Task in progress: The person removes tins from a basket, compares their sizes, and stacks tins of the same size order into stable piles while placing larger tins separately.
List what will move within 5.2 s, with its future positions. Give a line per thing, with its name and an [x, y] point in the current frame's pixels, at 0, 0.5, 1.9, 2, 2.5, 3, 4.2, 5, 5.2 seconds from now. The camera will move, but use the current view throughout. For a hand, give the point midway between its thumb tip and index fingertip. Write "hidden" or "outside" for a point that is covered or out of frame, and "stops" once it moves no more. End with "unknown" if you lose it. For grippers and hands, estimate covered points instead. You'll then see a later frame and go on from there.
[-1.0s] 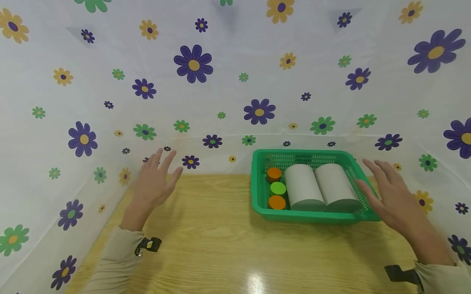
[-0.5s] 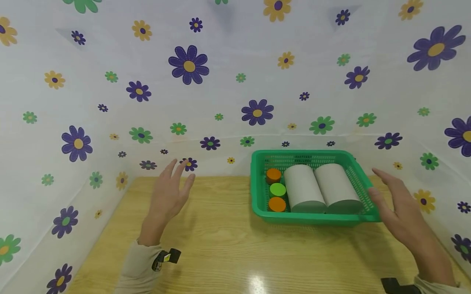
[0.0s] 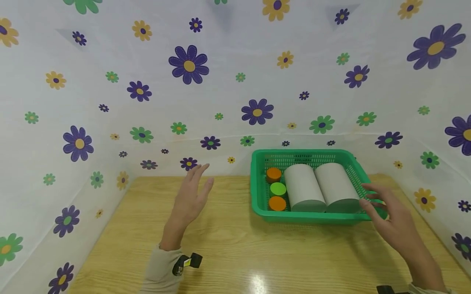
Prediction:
orange round tin: [277, 204] [277, 204] [277, 204] [277, 204] [277, 204] [277, 204] [282, 203] [282, 193] [279, 191]
left hand: [213, 171] [243, 175] [280, 187] [281, 188] [285, 194] [285, 201] [282, 202] [286, 194] [284, 191]
right hand: [359, 192] [345, 203] [340, 216] stops

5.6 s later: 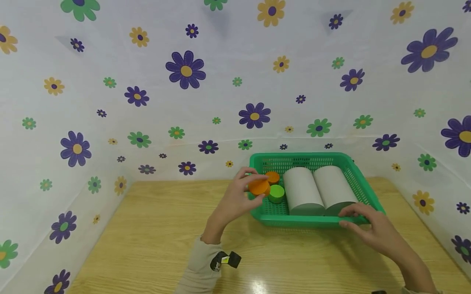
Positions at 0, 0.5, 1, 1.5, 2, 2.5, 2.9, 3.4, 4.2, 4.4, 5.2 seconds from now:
orange round tin: [260, 188] [237, 186] [226, 183] [226, 186] [227, 190] [225, 193] stops
left hand: [267, 187] [244, 183] [232, 181] [230, 184] [230, 188] [227, 192] [228, 192] [227, 193] [227, 193] [227, 193] [223, 181]

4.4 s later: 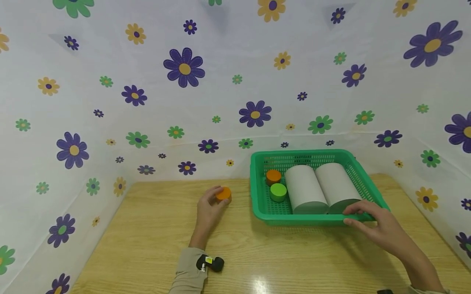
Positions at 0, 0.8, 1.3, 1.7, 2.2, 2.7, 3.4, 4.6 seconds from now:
left hand: [228, 193] [224, 181] [234, 179] [251, 179] [271, 178] [284, 183] [285, 188] [283, 189]

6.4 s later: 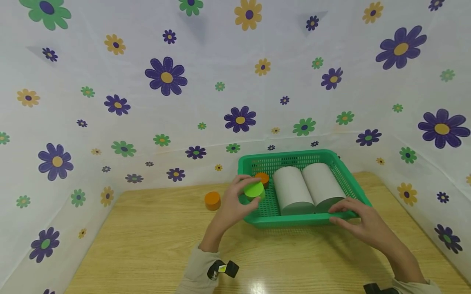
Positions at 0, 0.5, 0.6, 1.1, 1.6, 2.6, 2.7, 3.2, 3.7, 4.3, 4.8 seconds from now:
green round tin: [255, 191] [240, 189] [236, 188] [218, 185] [211, 185] [211, 192] stops
left hand: [261, 189] [245, 186] [241, 185] [223, 182] [215, 183] [214, 189] [214, 189] [215, 190] [215, 190] [215, 188] [214, 183]

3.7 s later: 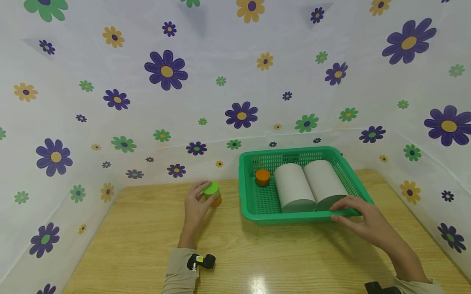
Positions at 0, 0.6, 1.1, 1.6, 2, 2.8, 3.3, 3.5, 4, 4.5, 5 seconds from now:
left hand: [215, 187] [216, 185] [215, 180] [222, 178] [235, 176] [257, 173] [267, 176] [269, 176] stops

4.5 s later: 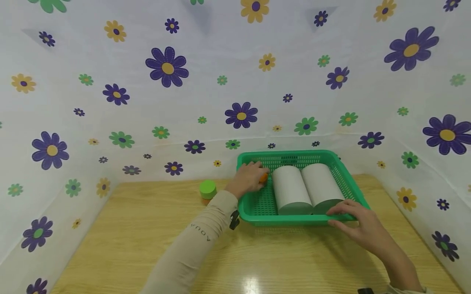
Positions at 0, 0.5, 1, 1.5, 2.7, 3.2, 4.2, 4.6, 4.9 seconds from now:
orange round tin: [263, 179] [263, 183] [263, 184] [264, 181] [254, 180] [243, 183] [221, 177] [211, 174] [207, 174]
left hand: [267, 178] [267, 181] [266, 180] [268, 180] [262, 180] [250, 181] [226, 177] [215, 174] [210, 175]

